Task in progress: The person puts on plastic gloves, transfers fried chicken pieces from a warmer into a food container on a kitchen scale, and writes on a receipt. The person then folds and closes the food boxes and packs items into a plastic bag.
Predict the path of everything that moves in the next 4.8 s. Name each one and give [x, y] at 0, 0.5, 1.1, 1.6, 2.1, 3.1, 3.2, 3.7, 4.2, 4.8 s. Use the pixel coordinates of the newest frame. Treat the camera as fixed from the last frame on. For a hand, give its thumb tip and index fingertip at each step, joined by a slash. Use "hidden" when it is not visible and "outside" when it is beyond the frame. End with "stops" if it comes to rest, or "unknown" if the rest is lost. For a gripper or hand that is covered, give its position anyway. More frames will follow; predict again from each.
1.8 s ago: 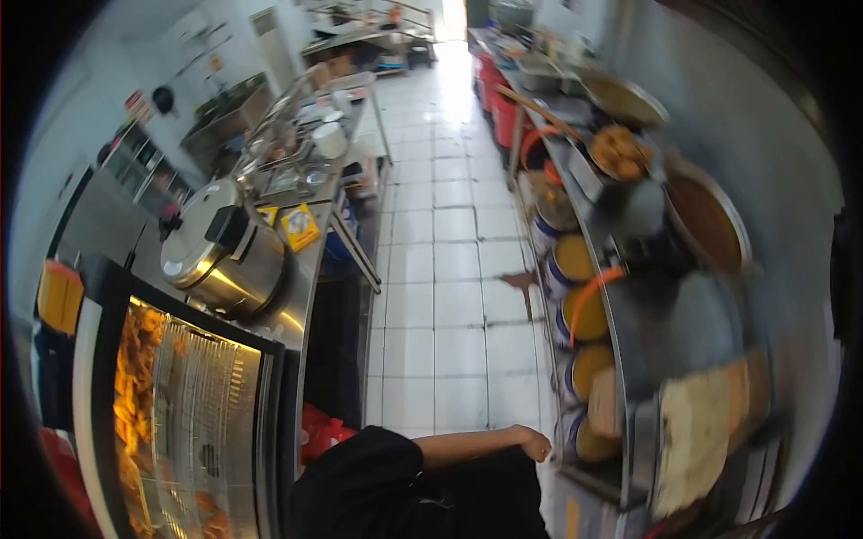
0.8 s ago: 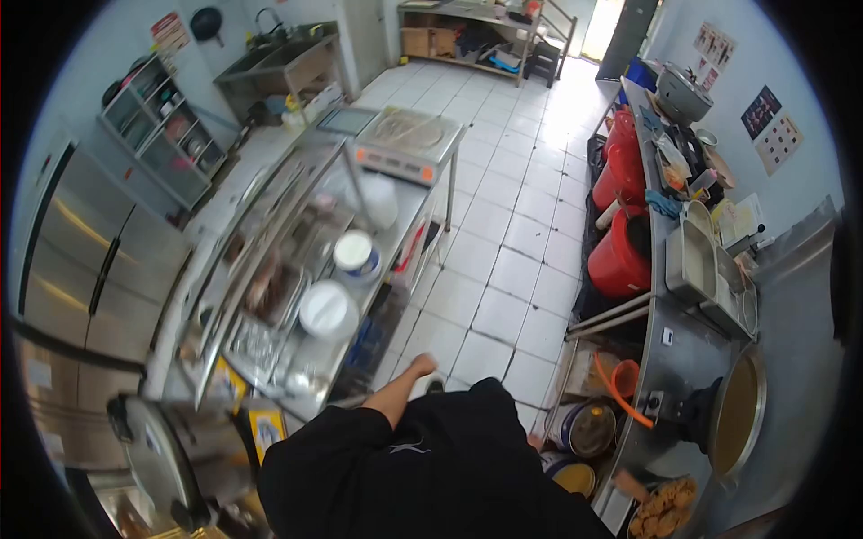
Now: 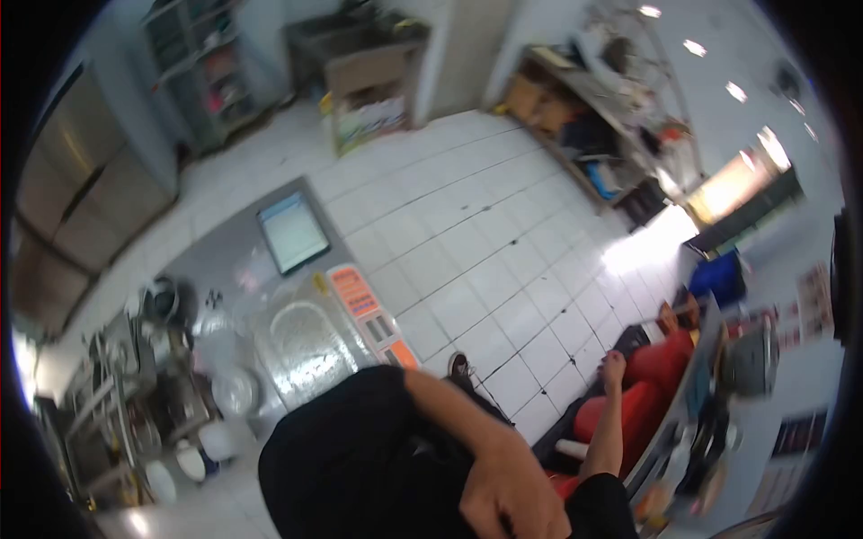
black long-handled ladle: hidden hidden hidden [68, 293] [60, 325] [58, 357] [59, 357] [56, 360] [53, 354] [48, 353]
left hand: outside [493, 93]/[509, 108] [257, 109]/[258, 115] [150, 166]/[152, 170] [70, 314]/[82, 331] [79, 349]/[94, 359] [80, 352]/[95, 360] [80, 354]/[94, 364] stops
right hand: [608, 352]/[605, 352] [516, 260]/[516, 266] [318, 101]/[319, 106] [149, 186]/[147, 193] [75, 345]/[78, 358] [72, 358]/[72, 360] [72, 356]/[73, 359] [69, 367]/[74, 368] [67, 358]/[71, 359] [62, 360]/[67, 361]

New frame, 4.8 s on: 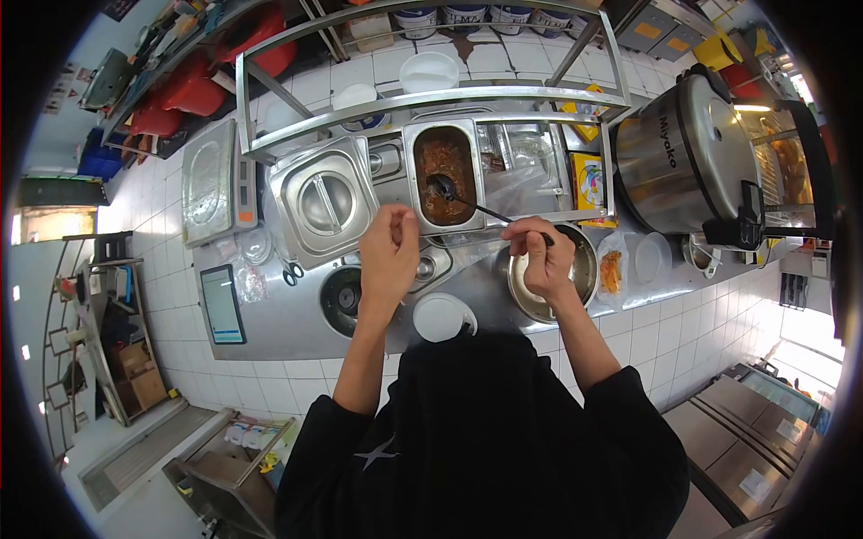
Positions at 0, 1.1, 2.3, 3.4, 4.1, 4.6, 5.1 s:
black long-handled ladle: [464, 201] [489, 197] hidden hidden hidden hidden hidden
orange cloth: hidden hidden hidden [795, 218] [795, 218] [798, 219] [814, 230]
left hand: [412, 214]/[410, 213] [439, 187]/[432, 193] outside [772, 327]/[769, 348] [803, 283]/[800, 289] [796, 221]/[794, 212] [812, 233]/[811, 225]
right hand: [527, 231]/[510, 228] [542, 241]/[524, 233] [554, 335]/[573, 309] [718, 380]/[714, 376] [723, 356]/[720, 357] [784, 326]/[782, 327] [776, 315]/[775, 315]

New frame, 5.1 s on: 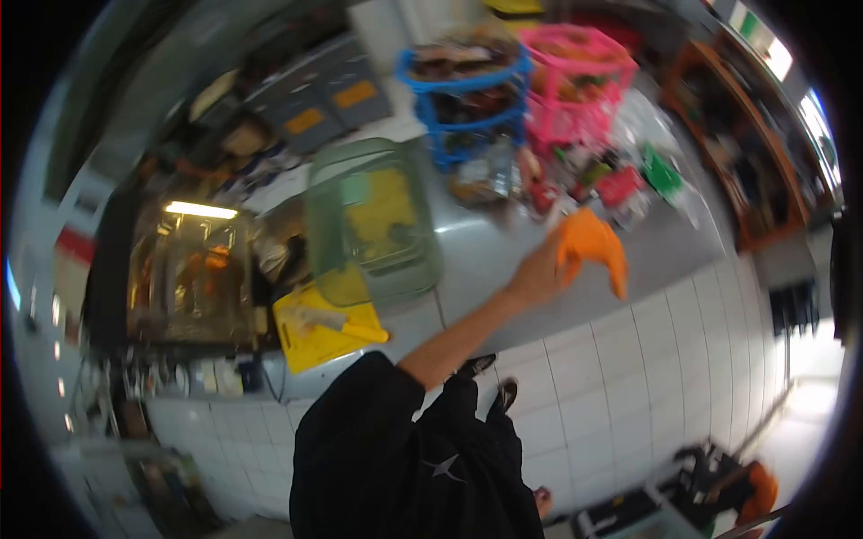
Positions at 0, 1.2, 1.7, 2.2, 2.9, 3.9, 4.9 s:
orange cloth: [593, 243] [474, 388] [433, 392] [379, 433] [436, 312] [453, 320] [470, 264]
left hand: [574, 261]/[569, 228] [487, 413]/[482, 397] [447, 431]/[439, 415] [360, 483]/[351, 471] [285, 472]/[291, 470] [435, 379]/[445, 360] [247, 419]/[258, 427]
right hand: [540, 490]/[540, 487] [493, 382]/[470, 380] [455, 371]/[434, 363] [407, 427]/[420, 386] [423, 397]/[437, 401] [432, 387]/[436, 365] [311, 412]/[318, 419]

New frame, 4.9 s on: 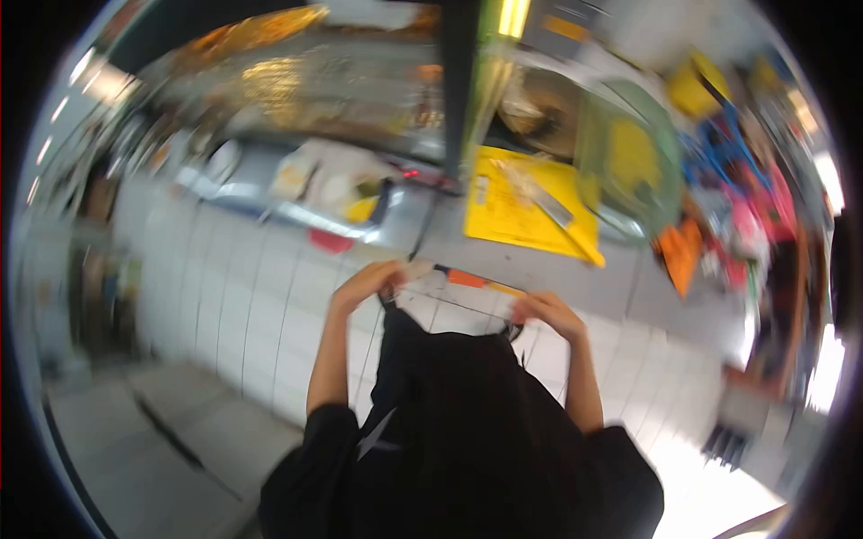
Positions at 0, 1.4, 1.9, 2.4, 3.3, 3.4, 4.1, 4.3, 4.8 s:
round white kitchen scale: [224, 160] [224, 160] [224, 160] [224, 160] [224, 160] [227, 154] [264, 171] [259, 179] [259, 179]
small closed box with orange print: [293, 177] [293, 177] [293, 177] [293, 177] [293, 177] [293, 177] [293, 177] [294, 174] [241, 153]
left hand: [397, 266]/[402, 284] [501, 240]/[502, 231] [506, 264]/[513, 254] [453, 303]/[459, 301] [243, 154]/[229, 152] [234, 159]/[216, 147] [269, 181]/[262, 144] [275, 199]/[293, 153] [229, 174]/[237, 133]
right hand: [525, 300]/[515, 311] [558, 192]/[559, 178] [564, 264]/[558, 219] [553, 274]/[538, 219] [365, 179]/[394, 198] [367, 177]/[399, 193] [390, 201]/[413, 208] [377, 199]/[393, 207] [375, 203]/[393, 211]

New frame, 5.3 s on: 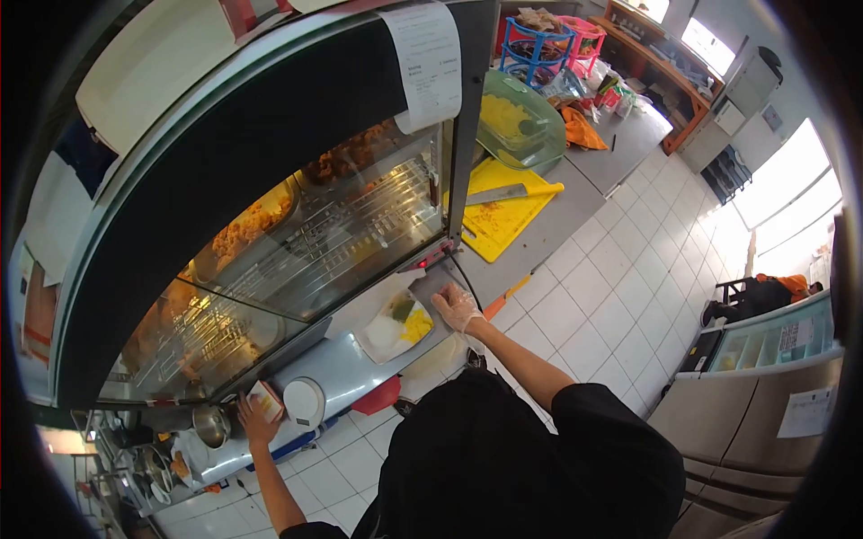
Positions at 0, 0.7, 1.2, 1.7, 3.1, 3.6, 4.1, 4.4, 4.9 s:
round white kitchen scale: [303, 402] [324, 381] [334, 393] stops
open white food box with rice: [394, 325] [394, 325] [394, 326] [332, 374] [334, 372] [335, 372] [321, 365] stops
sliding glass warmer door: [337, 236] [337, 236] [337, 236] [337, 236] [267, 309] [206, 345] stops
left hand: [278, 421]/[255, 396] [348, 347]/[323, 342] [361, 341]/[351, 337] [298, 380]/[296, 378] [315, 415]/[314, 409] [324, 411]/[306, 395] [341, 401]/[331, 403] [344, 391]/[339, 403] [330, 392]/[338, 405]
right hand: [435, 298]/[445, 296] [426, 290]/[439, 288] [416, 306]/[422, 308] [359, 362]/[358, 355] [321, 287]/[324, 277] [349, 367]/[377, 364] [342, 355]/[363, 355] [353, 340]/[378, 341] [221, 231]/[232, 201]

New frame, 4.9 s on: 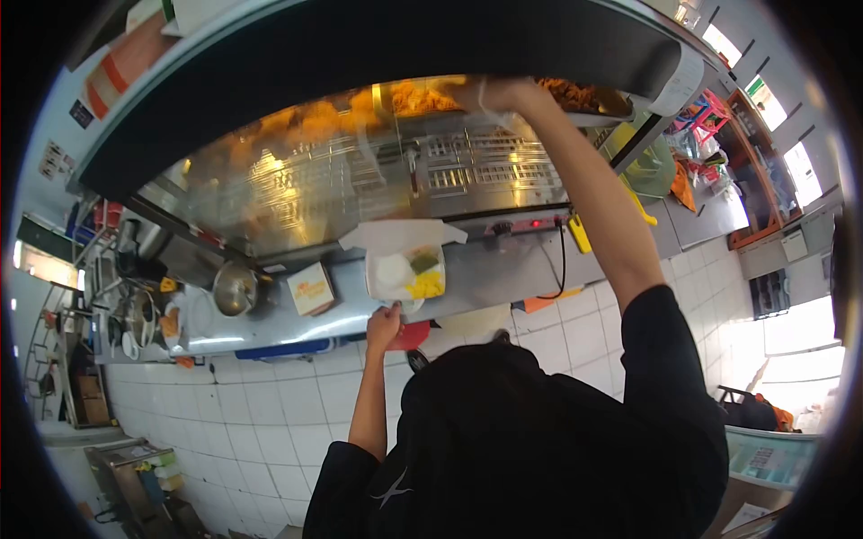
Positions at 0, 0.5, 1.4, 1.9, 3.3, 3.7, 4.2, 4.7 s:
left hand: [399, 302]/[397, 319] [412, 354]/[416, 361] [450, 315]/[446, 316] [480, 260]/[479, 265] [394, 361]/[398, 364] [389, 307]/[386, 303] [407, 277]/[396, 253] [405, 325]/[401, 310]
right hand: [441, 82]/[455, 68] [465, 78]/[481, 54] [513, 94]/[495, 66] [490, 123]/[484, 110] [447, 75]/[457, 60] [475, 54]/[484, 39] [507, 61]/[528, 57] [550, 160]/[544, 157]

